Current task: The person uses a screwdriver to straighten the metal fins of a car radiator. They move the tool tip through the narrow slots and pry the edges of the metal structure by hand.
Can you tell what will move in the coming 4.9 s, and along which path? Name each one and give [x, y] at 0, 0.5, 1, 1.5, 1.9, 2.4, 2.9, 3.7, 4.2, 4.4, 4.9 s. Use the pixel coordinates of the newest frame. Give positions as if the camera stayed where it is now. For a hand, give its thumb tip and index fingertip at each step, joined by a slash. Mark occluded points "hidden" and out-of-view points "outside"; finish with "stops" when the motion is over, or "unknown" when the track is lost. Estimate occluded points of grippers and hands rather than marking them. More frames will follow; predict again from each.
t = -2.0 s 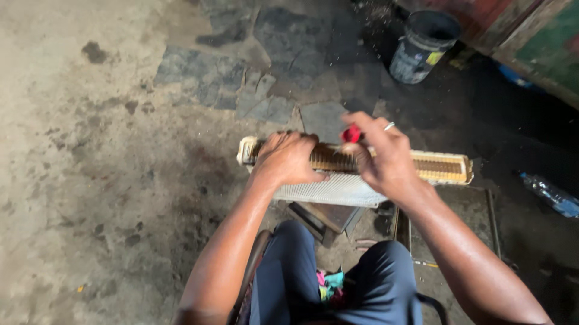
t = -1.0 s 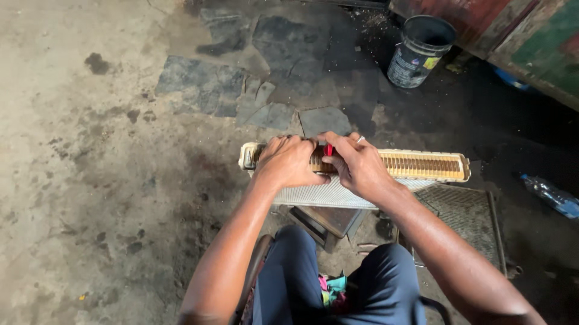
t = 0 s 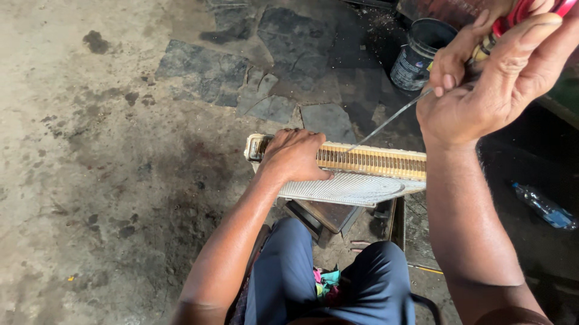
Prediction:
thin metal rod tool with red handle: [443, 77] [438, 77] [429, 80] [338, 126] [339, 146] [340, 152] [351, 146] [357, 141] [358, 138] [336, 153] [336, 133]
right hand: [527, 49]/[535, 9] [513, 49]/outside [472, 70]/[497, 10] [332, 143]/[335, 118] [335, 152]/[336, 128] [335, 159]/[335, 135] [343, 156]/[347, 130] [347, 153]/[354, 124] [347, 153]/[354, 129] [334, 157]/[332, 134] [335, 143]/[334, 119]

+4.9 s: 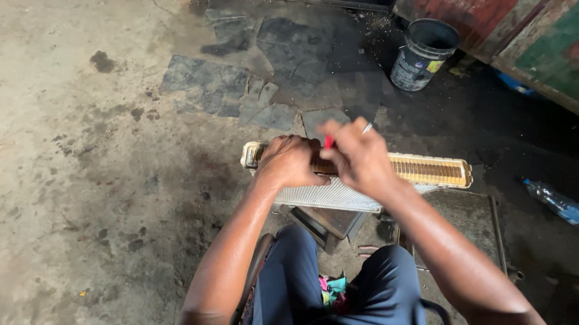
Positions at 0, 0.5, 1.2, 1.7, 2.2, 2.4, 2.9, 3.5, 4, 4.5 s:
thin metal rod tool with red handle: [328, 143] [380, 127] [330, 163] [350, 129] [354, 158] [366, 121] [329, 160] [348, 128] [360, 151] [353, 133]
right hand: [329, 153]/[326, 129] [363, 132]/[377, 108] [332, 168]/[328, 148] [339, 141]/[344, 115] [352, 154]/[352, 136] [361, 123]/[373, 100] [329, 163]/[324, 141] [336, 139]/[340, 114] [355, 149]/[355, 131] [343, 135]/[350, 108]

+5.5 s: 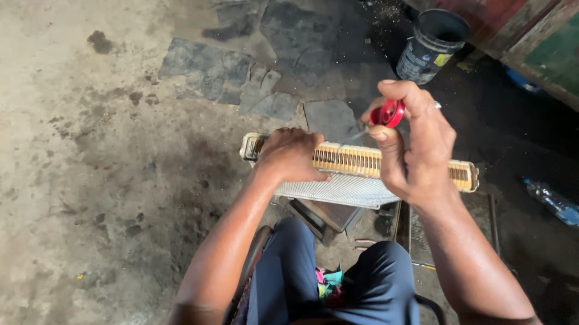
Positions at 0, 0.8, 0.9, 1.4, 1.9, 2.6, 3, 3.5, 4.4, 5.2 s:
thin metal rod tool with red handle: [385, 116] [337, 149] [354, 136] [394, 84] [392, 87] [391, 87] [389, 84] [334, 94] [347, 144] [382, 132]
right hand: [372, 119]/[392, 92] [332, 156]/[335, 135] [349, 141]/[353, 116] [484, 10]/outside [461, 30]/outside [463, 27]/outside [459, 23]/outside [332, 102]/[335, 60] [339, 147]/[343, 125] [369, 138]/[376, 114]

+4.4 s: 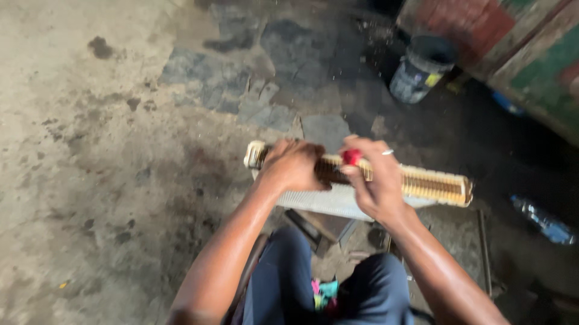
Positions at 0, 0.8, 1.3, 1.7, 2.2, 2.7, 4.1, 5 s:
thin metal rod tool with red handle: [350, 157] [385, 146] [338, 156] [376, 128] [334, 165] [371, 129] [385, 125] [339, 167]
right hand: [342, 160]/[347, 138] [372, 152]/[379, 129] [336, 166]/[333, 142] [360, 140]/[373, 117] [333, 170]/[333, 150] [354, 140]/[360, 119] [372, 133]/[391, 104] [335, 175]/[336, 153]

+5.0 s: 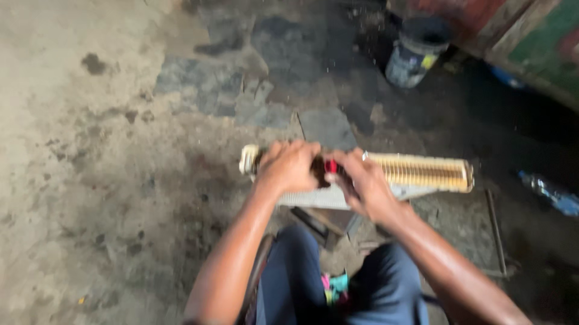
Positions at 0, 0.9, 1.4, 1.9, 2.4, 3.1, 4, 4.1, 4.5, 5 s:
thin metal rod tool with red handle: [330, 166] [358, 153] [326, 164] [401, 86] [378, 99] [378, 98] [376, 96] [376, 97] [376, 97] [332, 83]
left hand: [323, 182]/[316, 152] [324, 189]/[314, 158] stops
right hand: [328, 174]/[325, 153] [348, 158]/[349, 137] [326, 171]/[317, 150] [417, 94]/[436, 34] [448, 41]/outside [441, 46]/outside [437, 42]/outside [438, 44]/outside [435, 42]/outside [327, 88]/[326, 49]

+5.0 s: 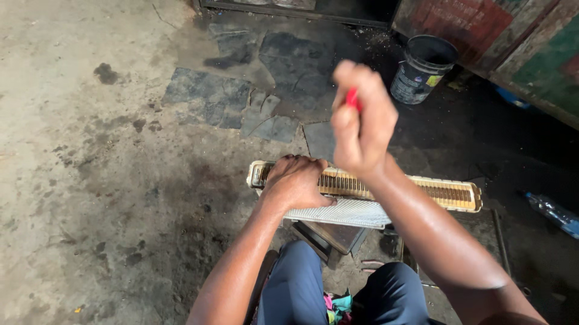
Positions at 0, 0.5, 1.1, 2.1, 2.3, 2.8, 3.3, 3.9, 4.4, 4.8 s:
thin metal rod tool with red handle: [352, 100] [336, 171] [363, 122] [349, 131] [332, 165] [383, 132] [351, 152] [376, 139] [335, 170] [340, 166]
right hand: [348, 105]/[348, 65] [328, 182]/[329, 162] [340, 133]/[353, 107] [335, 142]/[344, 118] [325, 171]/[329, 149] [364, 139]/[379, 119] [338, 163]/[344, 138] [350, 152]/[361, 135] [330, 181]/[330, 158] [335, 173]/[334, 154]

